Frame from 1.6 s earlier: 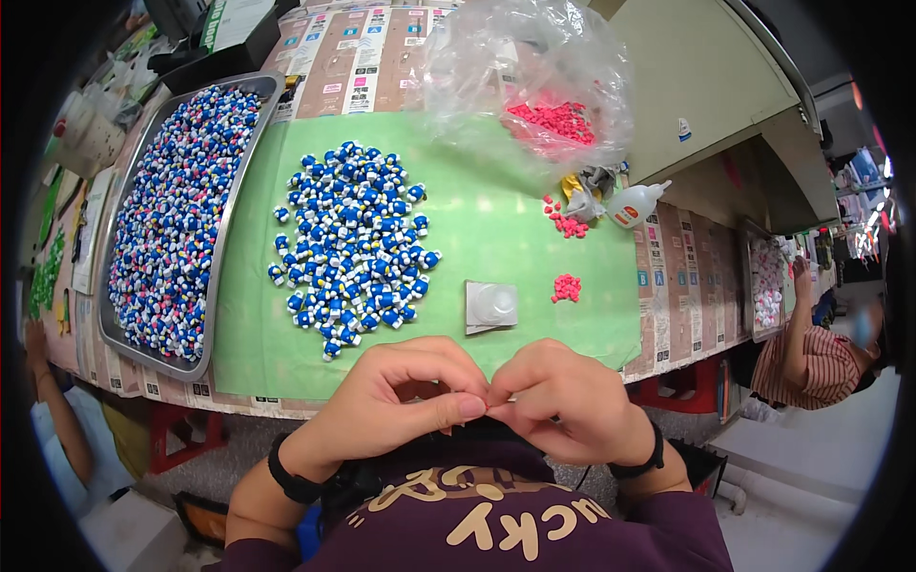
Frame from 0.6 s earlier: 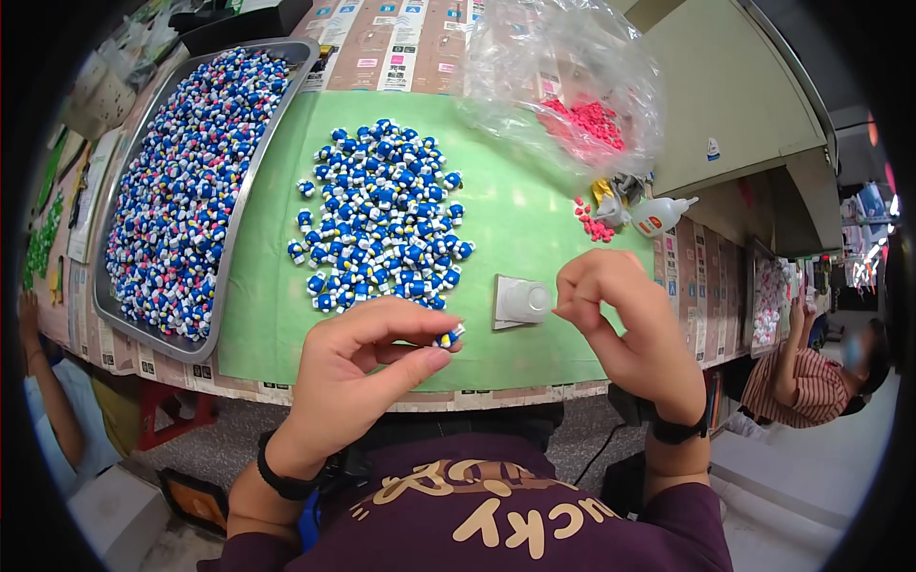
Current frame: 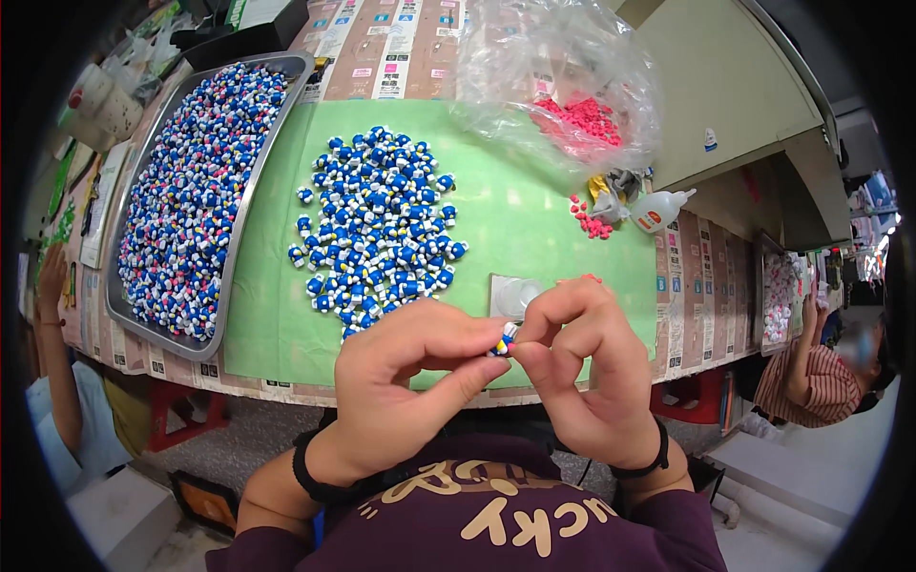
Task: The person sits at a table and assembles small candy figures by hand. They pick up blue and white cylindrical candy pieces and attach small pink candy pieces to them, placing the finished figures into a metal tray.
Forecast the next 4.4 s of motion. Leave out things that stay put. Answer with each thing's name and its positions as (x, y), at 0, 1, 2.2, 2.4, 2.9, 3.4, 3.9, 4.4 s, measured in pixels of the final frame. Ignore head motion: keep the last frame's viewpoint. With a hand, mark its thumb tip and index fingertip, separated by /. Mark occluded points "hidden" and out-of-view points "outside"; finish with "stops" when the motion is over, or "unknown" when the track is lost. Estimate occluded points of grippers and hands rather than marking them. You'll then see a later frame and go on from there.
blue and white candy figure: hidden hidden hidden hidden hidden (411, 330) (480, 323) (488, 343)
small pink candy piece: hidden hidden (544, 380) (538, 378) (526, 373) (520, 356) (512, 334) (494, 351)
left hand: (491, 371)/(492, 340) (374, 340)/(379, 328) (503, 389)/(508, 373) (522, 392)/(533, 379) (503, 378)/(515, 364) (413, 340)/(424, 313) (473, 352)/(465, 311) (479, 368)/(477, 355)
right hand: (513, 355)/(551, 367) (611, 305)/(617, 297) (554, 375)/(582, 399) (549, 385)/(583, 405) (537, 376)/(571, 385) (573, 299)/(558, 304) (529, 336)/(565, 352) (499, 355)/(546, 360)

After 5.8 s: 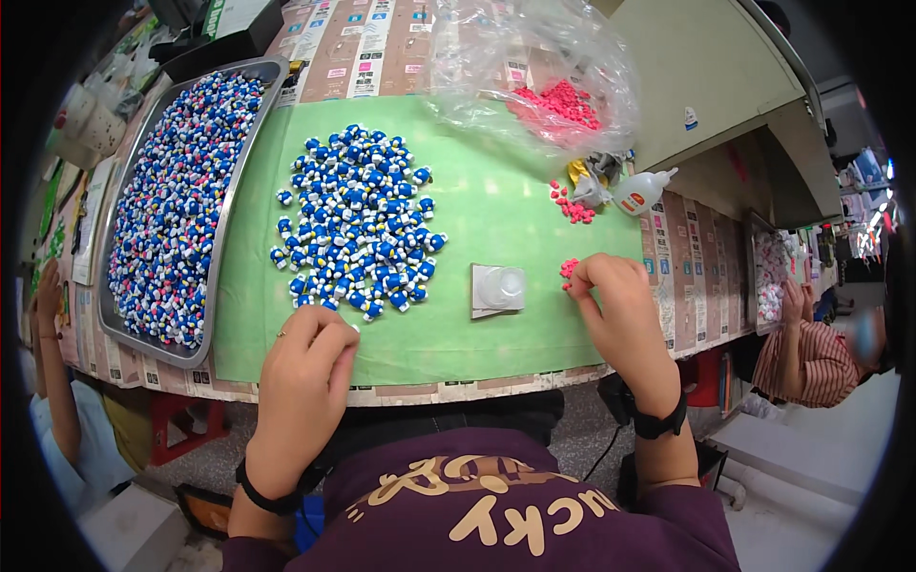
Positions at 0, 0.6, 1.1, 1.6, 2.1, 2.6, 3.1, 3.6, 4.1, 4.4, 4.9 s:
small pink candy piece: hidden hidden (601, 268) (621, 294) (597, 219) (585, 231) (585, 231) (585, 231) (585, 231) (585, 231) hidden
small pink candy piece: hidden hidden hidden hidden hidden hidden hidden hidden (487, 369) (494, 370) (502, 347)
left hand: (343, 347)/(345, 338) (347, 352)/(357, 330) (371, 352)/(387, 334) (380, 358)/(396, 340) (372, 357)/(385, 339) (384, 354)/(394, 332) (444, 375)/(465, 358) (451, 357)/(460, 346) (471, 368)/(475, 353) (480, 375)/(477, 359) (418, 340)/(432, 309)
right hand: (582, 288)/(584, 283) (599, 234)/(612, 229) (604, 276)/(627, 264) (619, 305)/(644, 284) (600, 225)/(616, 225) (586, 277)/(588, 272) (572, 303)/(573, 298) (478, 375)/(482, 376) (502, 371)/(535, 375) (510, 369)/(539, 371) (558, 281)/(549, 283)

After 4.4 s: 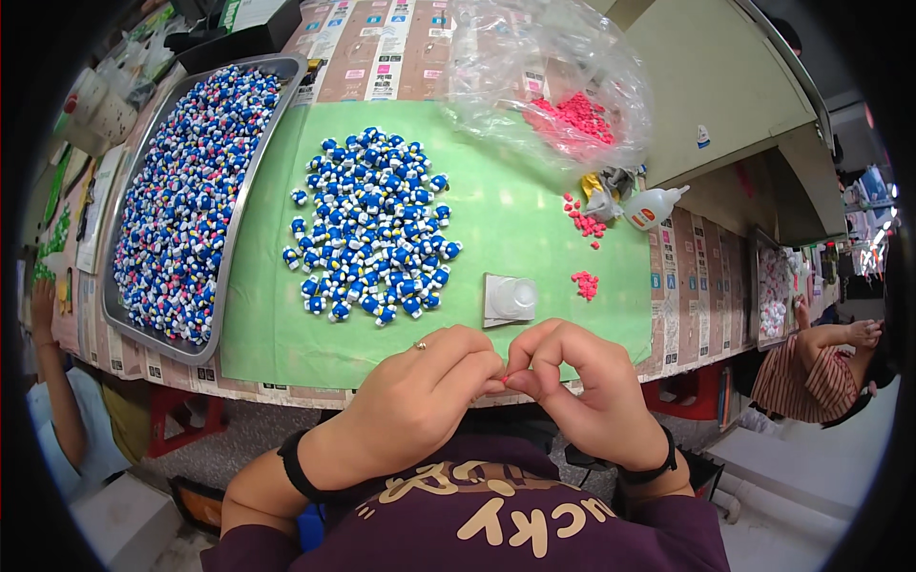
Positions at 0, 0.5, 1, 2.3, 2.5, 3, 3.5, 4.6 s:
blue and white candy figure: hidden (436, 329) (466, 322) (416, 339) (186, 274) hidden hidden hidden
small pink candy piece: (505, 379) (516, 357) (528, 330) hidden hidden hidden hidden hidden
left hand: (490, 384)/(489, 368) (431, 347)/(447, 317) (456, 348)/(453, 312) (399, 352)/(378, 342) (191, 286)/(175, 278) (334, 316)/(333, 298) (393, 335)/(395, 320) (458, 365)/(461, 357)
right hand: (520, 379)/(550, 382) (570, 293)/(561, 295) (546, 328)/(574, 334) (558, 326)/(614, 311) (606, 289)/(617, 287) (591, 278)/(589, 276) (577, 298)/(579, 294) (571, 322)/(572, 320)

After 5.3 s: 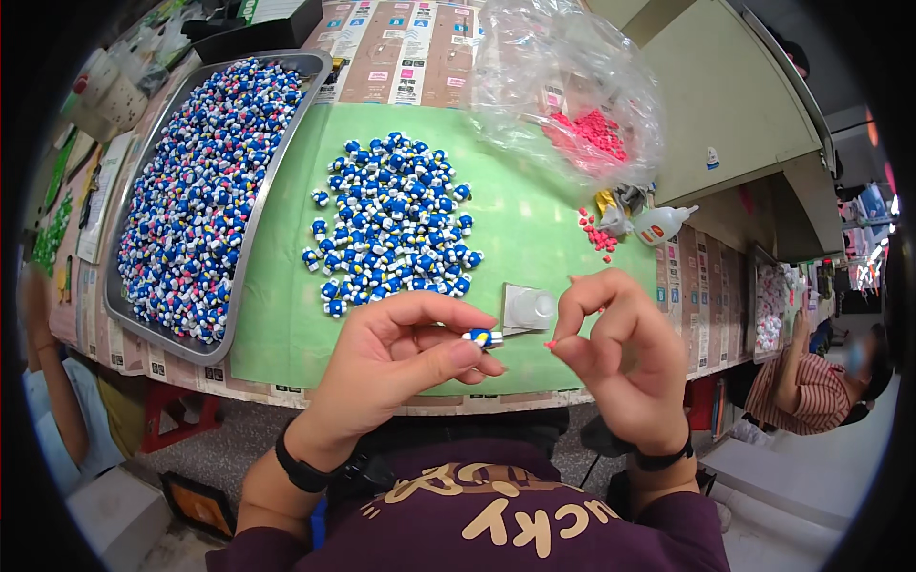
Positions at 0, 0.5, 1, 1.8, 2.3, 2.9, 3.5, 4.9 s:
blue and white candy figure: (484, 339) (508, 343) (405, 360) hidden hidden hidden hidden hidden
blue and white candy figure: hidden hidden hidden (354, 325) (340, 346) hidden hidden (509, 335)
small pink candy piece: (548, 345) (515, 351) hidden hidden hidden hidden hidden hidden
small pink candy piece: hidden hidden hidden hidden hidden (578, 341) hidden (554, 337)
left hand: (471, 353)/(481, 318) (502, 371)/(492, 337) (413, 371)/(388, 355) (363, 332)/(361, 317) (351, 349)/(355, 331) (487, 384)/(503, 365) (513, 390)/(529, 381) (497, 360)/(492, 324)
right hand: (557, 348)/(596, 359) (520, 355)/(562, 382) (568, 362)/(624, 332) (617, 321)/(624, 314) (604, 316)/(609, 311) (592, 347)/(606, 346) (539, 394)/(555, 393) (563, 341)/(596, 349)

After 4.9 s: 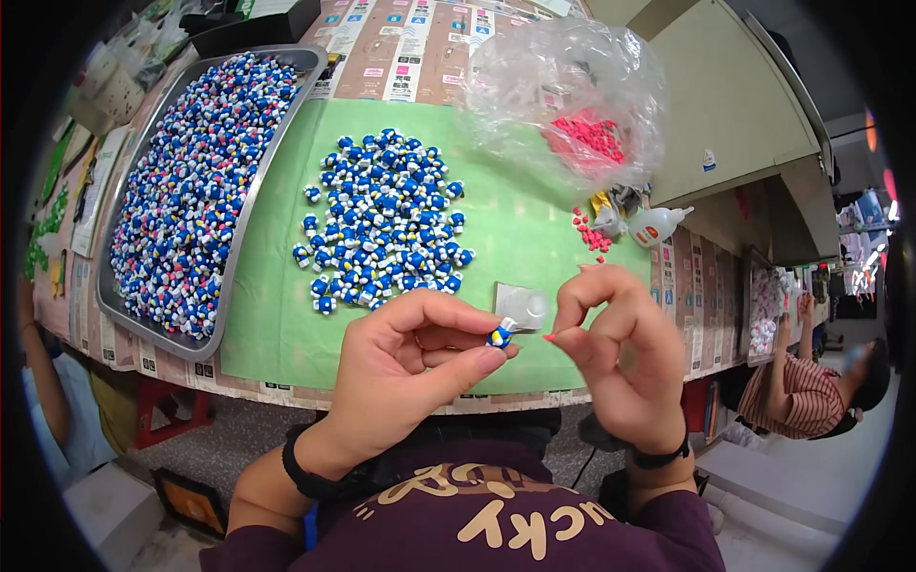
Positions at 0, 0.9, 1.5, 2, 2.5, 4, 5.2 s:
blue and white candy figure: (501, 335) (219, 263) hidden hidden hidden hidden hidden
blue and white candy figure: (325, 305) (325, 305) (326, 310) (326, 308) hidden hidden (462, 334)
left hand: (488, 360)/(483, 323) (233, 283)/(209, 273) (332, 315)/(322, 304) (317, 317)/(325, 292) (488, 397)/(501, 386) (476, 365)/(476, 374) (453, 354)/(464, 319)
right hand: (556, 341)/(589, 350) (638, 305)/(673, 310) (613, 313)/(619, 308) (603, 312)/(609, 306) (513, 411)/(526, 408) (515, 398)/(521, 389) (569, 310)/(569, 308)

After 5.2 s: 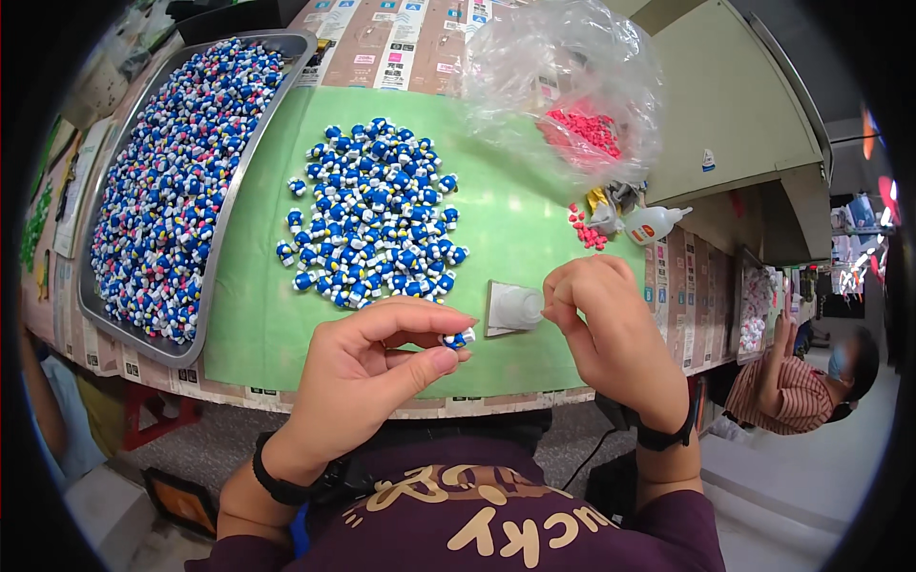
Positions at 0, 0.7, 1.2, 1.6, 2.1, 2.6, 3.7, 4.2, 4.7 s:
blue and white candy figure: (458, 339) (507, 341) (504, 365) (143, 259) hidden hidden hidden hidden hidden
blue and white candy figure: hidden hidden (369, 310) (369, 310) hidden hidden hidden (476, 345) (478, 329)
small pink candy piece: (542, 313) (531, 358) (509, 374) hidden hidden hidden hidden hidden hidden
small pink candy piece: hidden hidden hidden hidden hidden hidden (518, 394) (531, 357) (543, 318)
left hand: (448, 359)/(459, 322) (491, 367)/(492, 325) (495, 389)/(493, 378) (142, 271)/(128, 264) (368, 328)/(371, 307) (365, 327)/(373, 312) (497, 401)/(510, 389) (475, 364)/(497, 338) (469, 349)/(475, 314)
right hand: (565, 311)/(567, 310) (542, 356)/(593, 367) (515, 369)/(568, 368) (626, 305)/(634, 296) (616, 305)/(619, 298) (592, 320)/(597, 317) (532, 396)/(564, 394) (575, 310)/(575, 306) (562, 320)/(592, 324)

